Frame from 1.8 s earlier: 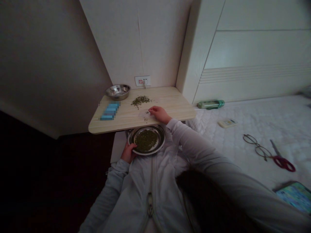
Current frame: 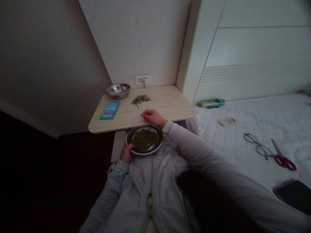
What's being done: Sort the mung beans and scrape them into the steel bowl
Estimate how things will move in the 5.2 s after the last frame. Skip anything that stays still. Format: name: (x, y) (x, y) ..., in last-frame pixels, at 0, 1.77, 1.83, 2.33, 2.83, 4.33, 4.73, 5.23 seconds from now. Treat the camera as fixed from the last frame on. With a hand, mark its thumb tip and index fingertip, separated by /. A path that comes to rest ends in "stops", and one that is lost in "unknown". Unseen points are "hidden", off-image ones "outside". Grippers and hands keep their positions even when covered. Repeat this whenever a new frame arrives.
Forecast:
clear plastic scraper: (138, 120) (147, 116) (147, 116) (147, 115) (147, 116) (152, 117) stops
right hand: (142, 116)/(141, 117) (151, 112)/(150, 114) (151, 112)/(150, 115) (151, 112)/(151, 114) (151, 112)/(151, 114) (156, 112)/(155, 114) stops

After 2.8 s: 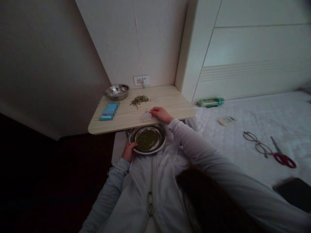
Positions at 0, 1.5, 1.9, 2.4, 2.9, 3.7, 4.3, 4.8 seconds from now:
clear plastic scraper: (146, 116) (151, 117) (151, 118) (151, 118) (151, 117) (150, 118) (153, 110) (149, 110)
right hand: (151, 113)/(150, 115) (155, 112)/(155, 115) (155, 112)/(155, 115) (155, 111)/(155, 114) (155, 112)/(154, 114) (155, 112)/(154, 115) (159, 106)/(158, 108) (154, 110)/(151, 108)

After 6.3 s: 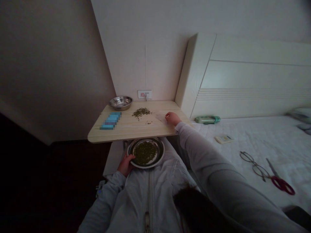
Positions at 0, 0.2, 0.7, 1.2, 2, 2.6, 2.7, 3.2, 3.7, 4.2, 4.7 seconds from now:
clear plastic scraper: (160, 118) (157, 117) (154, 122) (152, 125) (154, 128) (153, 129) (152, 126) (148, 124) (147, 125) stops
right hand: (167, 117)/(165, 117) (162, 117)/(161, 117) (160, 121)/(159, 121) (159, 124)/(157, 124) (161, 127)/(159, 127) (160, 128)/(158, 128) (160, 125)/(156, 124) (155, 123)/(151, 120) (154, 124)/(150, 121) stops

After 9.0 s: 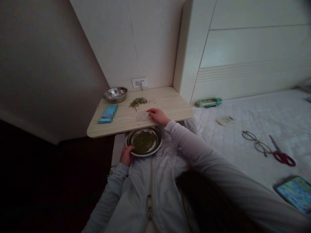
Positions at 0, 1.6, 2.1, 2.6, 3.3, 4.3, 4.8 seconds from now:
clear plastic scraper: (142, 116) (151, 112) (151, 116) (158, 104) (161, 109) (148, 107) (145, 111)
right hand: (150, 115)/(146, 112) (157, 113)/(155, 110) (157, 118)/(155, 114) (165, 104)/(162, 102) (168, 109)/(167, 109) (153, 107)/(152, 107) (152, 112)/(150, 111)

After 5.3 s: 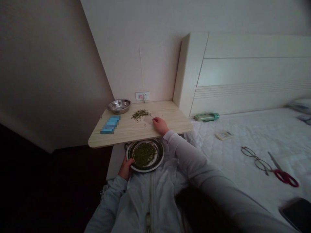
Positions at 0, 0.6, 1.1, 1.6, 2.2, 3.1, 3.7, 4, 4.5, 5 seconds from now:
clear plastic scraper: (149, 120) (149, 119) (149, 120) (148, 121) (146, 125) (140, 121) (142, 128) (143, 124) (143, 129) (147, 126)
right hand: (154, 120)/(152, 121) (154, 121)/(153, 121) (154, 121)/(153, 120) (154, 122)/(152, 121) (153, 124)/(151, 123) (145, 123)/(143, 122) (150, 127)/(147, 126) (151, 123)/(148, 122) (152, 129)/(147, 128) (155, 126)/(151, 126)

